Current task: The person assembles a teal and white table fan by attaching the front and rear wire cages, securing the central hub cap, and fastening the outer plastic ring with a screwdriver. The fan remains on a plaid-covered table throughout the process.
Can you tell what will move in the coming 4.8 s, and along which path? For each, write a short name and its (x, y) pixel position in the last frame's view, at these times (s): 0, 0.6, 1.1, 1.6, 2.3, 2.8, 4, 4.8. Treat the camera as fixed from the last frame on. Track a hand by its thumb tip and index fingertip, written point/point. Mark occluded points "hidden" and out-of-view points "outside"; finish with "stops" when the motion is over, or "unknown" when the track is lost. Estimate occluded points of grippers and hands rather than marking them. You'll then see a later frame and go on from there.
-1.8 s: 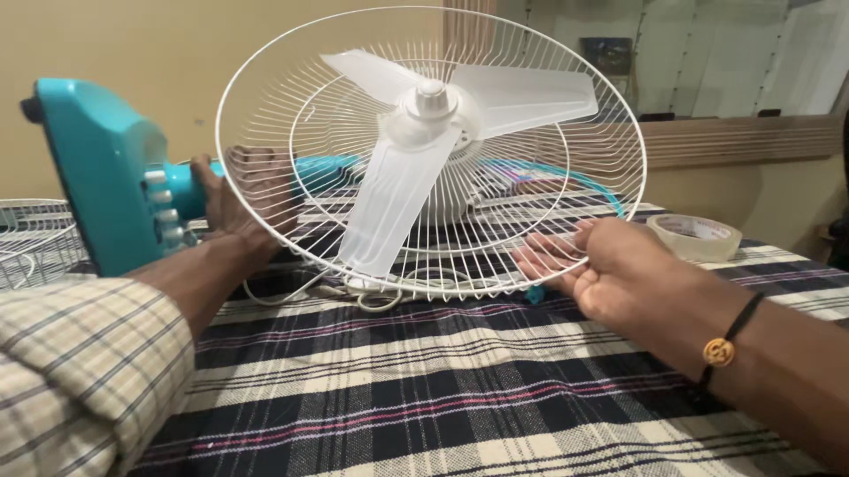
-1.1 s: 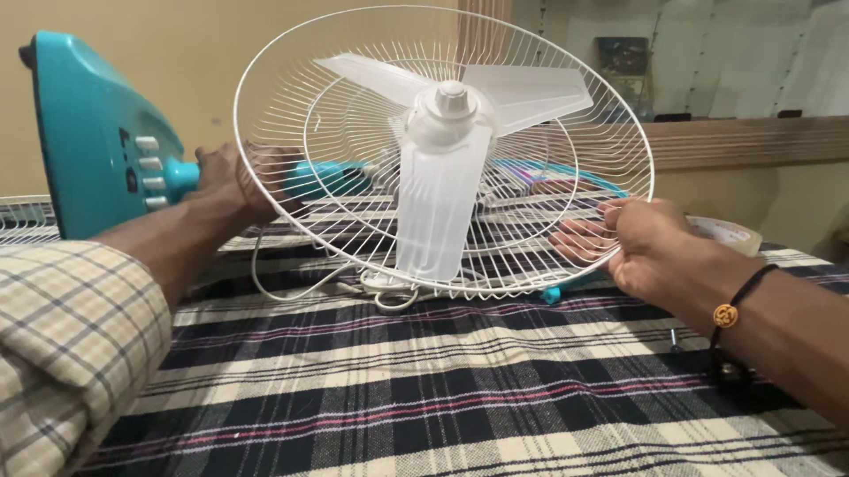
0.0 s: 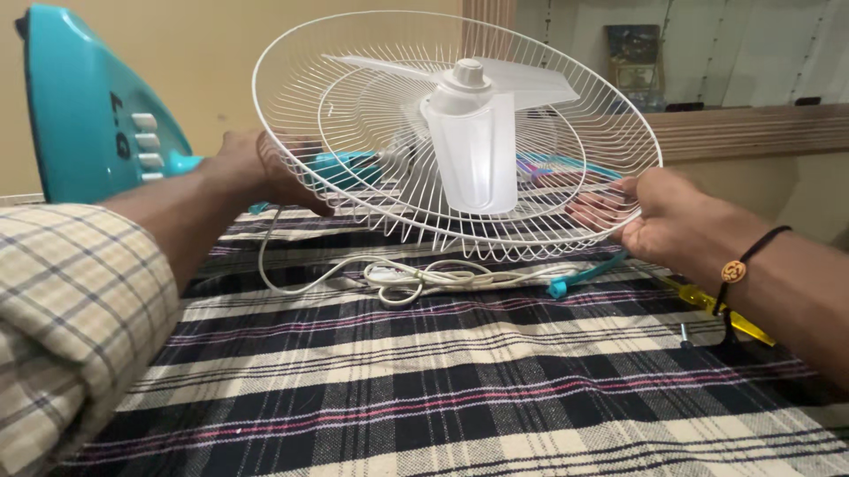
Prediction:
teal and white table fan: (435, 133) (433, 126) (427, 117) (431, 130) (428, 145) (413, 142) (419, 155) (409, 158)
left hand: (319, 210)/(291, 171) (312, 201)/(303, 159) (306, 205)/(301, 165) (312, 208)/(286, 183) (282, 213)/(255, 140) (279, 201)/(248, 154) (261, 187)/(235, 164) (358, 175)/(338, 126)
right hand: (626, 185)/(604, 187) (629, 191)/(608, 206) (637, 223)/(632, 201) (619, 204)/(599, 208) (589, 236)/(588, 226) (556, 204)/(552, 225) (560, 255)/(580, 257) (488, 221)/(498, 177)

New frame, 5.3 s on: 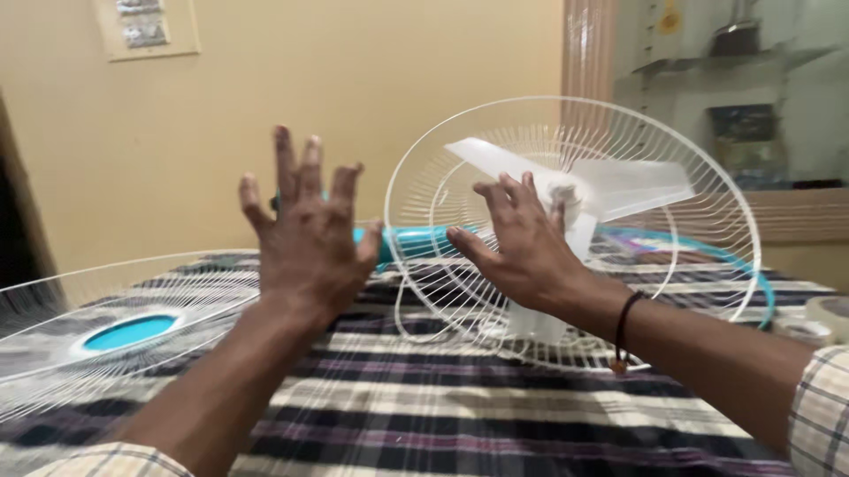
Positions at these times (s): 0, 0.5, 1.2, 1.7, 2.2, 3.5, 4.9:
white wire front cage with teal cap: (130, 331) (130, 331) (102, 334) (72, 256) (12, 171) (531, 153) (564, 183)
left hand: (374, 230)/(351, 169) (251, 327)/(211, 285) (189, 352)/(199, 353) (188, 308)/(191, 297) (211, 279)/(202, 295) (542, 336)/(506, 288) (388, 240)/(387, 230)
right hand: (449, 236)/(478, 188) (346, 339)/(359, 283) (367, 341)/(366, 295) (375, 321)/(376, 274) (370, 238)/(382, 223) (699, 198)/(704, 181) (754, 228)/(744, 215)

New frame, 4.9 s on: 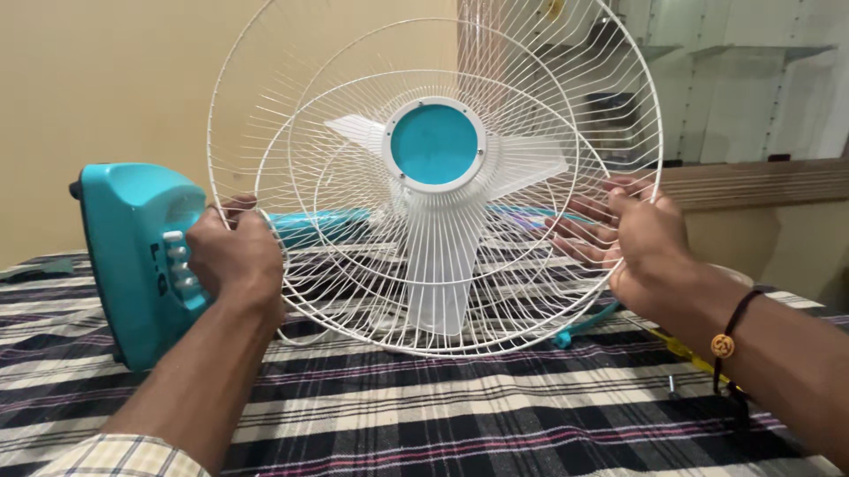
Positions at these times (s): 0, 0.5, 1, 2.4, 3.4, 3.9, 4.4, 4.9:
white wire front cage with teal cap: (434, 144) (432, 142) (435, 141) (441, 164) (474, 137) (466, 141) (444, 138) (446, 129)
left hand: (250, 218)/(249, 206) (244, 219)/(246, 207) (247, 183)/(241, 201) (212, 166)/(243, 187) (223, 133)/(255, 168) (231, 125)/(277, 160) (190, 116)/(234, 148) (206, 166)/(230, 183)
right hand: (616, 196)/(608, 184) (617, 193)/(601, 191) (618, 200)/(607, 199) (700, 117)/(619, 162) (711, 147)/(664, 169) (714, 141)/(666, 167) (676, 126)/(653, 158) (710, 122)/(637, 146)

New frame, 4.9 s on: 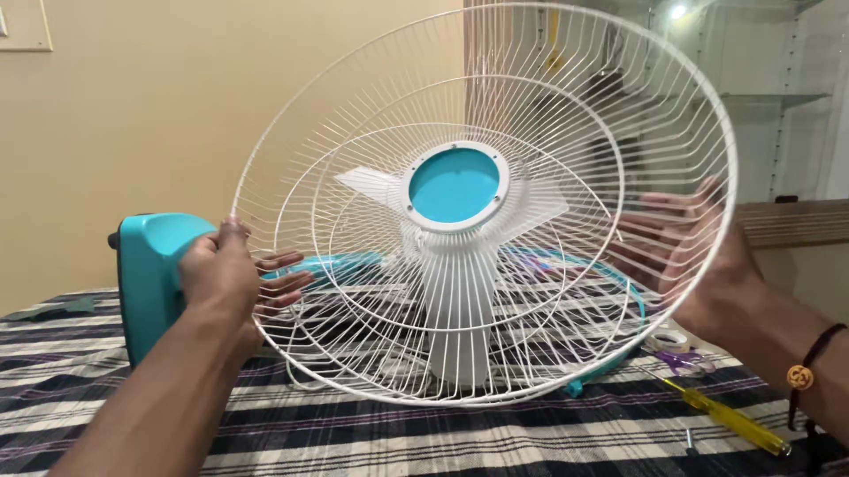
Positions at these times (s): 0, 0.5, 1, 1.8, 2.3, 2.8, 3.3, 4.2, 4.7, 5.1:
white wire front cage with teal cap: (454, 186) (520, 158) (734, 95) (588, 85) (502, 78) (425, 155) (452, 172) (452, 163) (465, 175) (462, 163)
left hand: (228, 221)/(249, 235) (302, 232)/(330, 233) (453, 236)/(475, 227) (514, 267)/(567, 288) (530, 297)/(557, 298) (544, 287)/(551, 277) (420, 282)/(452, 284) (259, 186)/(270, 234) (291, 205)/(282, 245) (269, 171)/(249, 214)
right hand: (705, 179)/(637, 198) (696, 174)/(632, 201) (712, 187)/(642, 210) (632, 172)/(569, 245) (601, 211)/(557, 260) (588, 206)/(576, 209) (623, 220)/(605, 222) (645, 191)/(649, 220) (627, 218)/(625, 224) (630, 210)/(637, 206)

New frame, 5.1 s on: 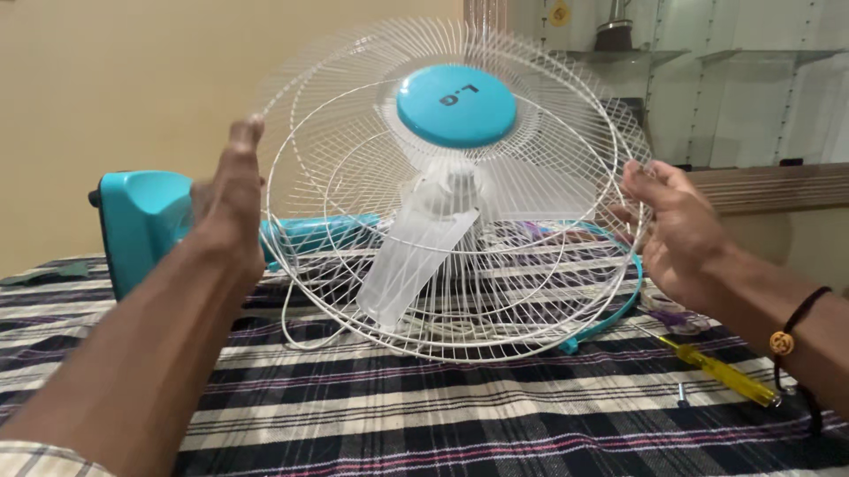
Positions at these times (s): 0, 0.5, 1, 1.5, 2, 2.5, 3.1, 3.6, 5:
white wire front cage with teal cap: (456, 119) (445, 107) (467, 96) (449, 135) (467, 124) (465, 145) (451, 155) (454, 152) (458, 171)
left hand: (253, 126)/(236, 174) (252, 130)/(244, 186) (275, 126)/(304, 185) (260, 142)/(259, 183) (288, 160)/(285, 199) (288, 171)/(270, 246) (286, 196)/(265, 232) (290, 183)/(250, 214) (461, 213)/(425, 202)
right hand: (629, 170)/(636, 168) (673, 157)/(653, 212) (640, 134)/(631, 164) (653, 159)/(626, 203) (636, 165)/(619, 184) (646, 169)/(640, 182) (620, 180)/(632, 199) (609, 188)/(623, 189) (617, 204)/(614, 236)

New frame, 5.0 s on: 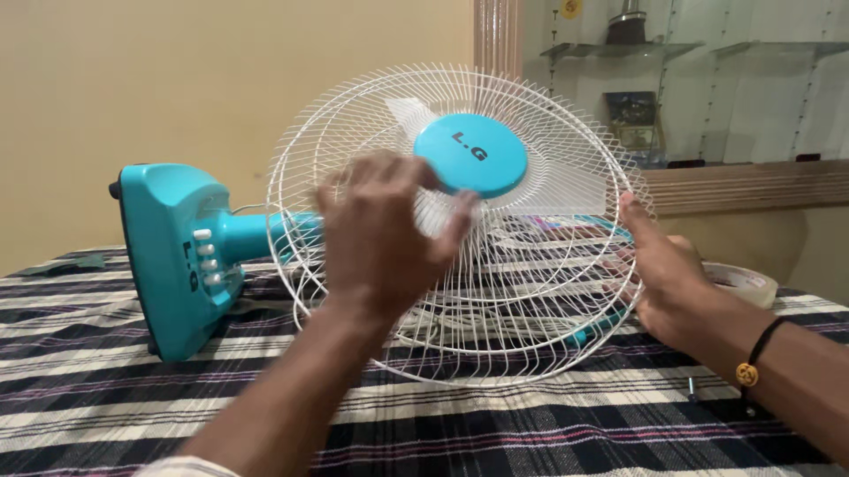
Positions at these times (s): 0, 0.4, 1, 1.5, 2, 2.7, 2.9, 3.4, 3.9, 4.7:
teal and white table fan: (458, 219) (458, 219) (458, 219) (458, 219) (458, 219) (458, 219) (458, 219) (458, 219) (438, 207) (438, 206)
white wire front cage with teal cap: (468, 164) (465, 160) (467, 161) (461, 160) (461, 158) (449, 159) (447, 156) (449, 156) (475, 161) (477, 162)
teal plastic rim ring: (604, 228) (604, 228) (621, 236) (629, 219) (601, 90) (585, 67) (569, 72) (587, 141) (611, 196) (521, 60)
left hand: (471, 205)/(436, 194) (555, 340)/(506, 187) (526, 268)/(489, 167) (518, 256)/(473, 165) (501, 237)/(462, 169) (331, 196)/(260, 178) (329, 198)/(239, 204) (326, 194)/(296, 266) (313, 172)/(284, 226) (315, 174)/(293, 216)
right hand: (627, 199)/(622, 231) (663, 211)/(642, 238) (619, 318)/(621, 333) (645, 290)/(639, 289) (730, 228)/(718, 244) (669, 252)/(655, 252) (681, 252)/(647, 252) (670, 257)/(655, 260) (656, 282)/(649, 279) (673, 279)/(670, 278)

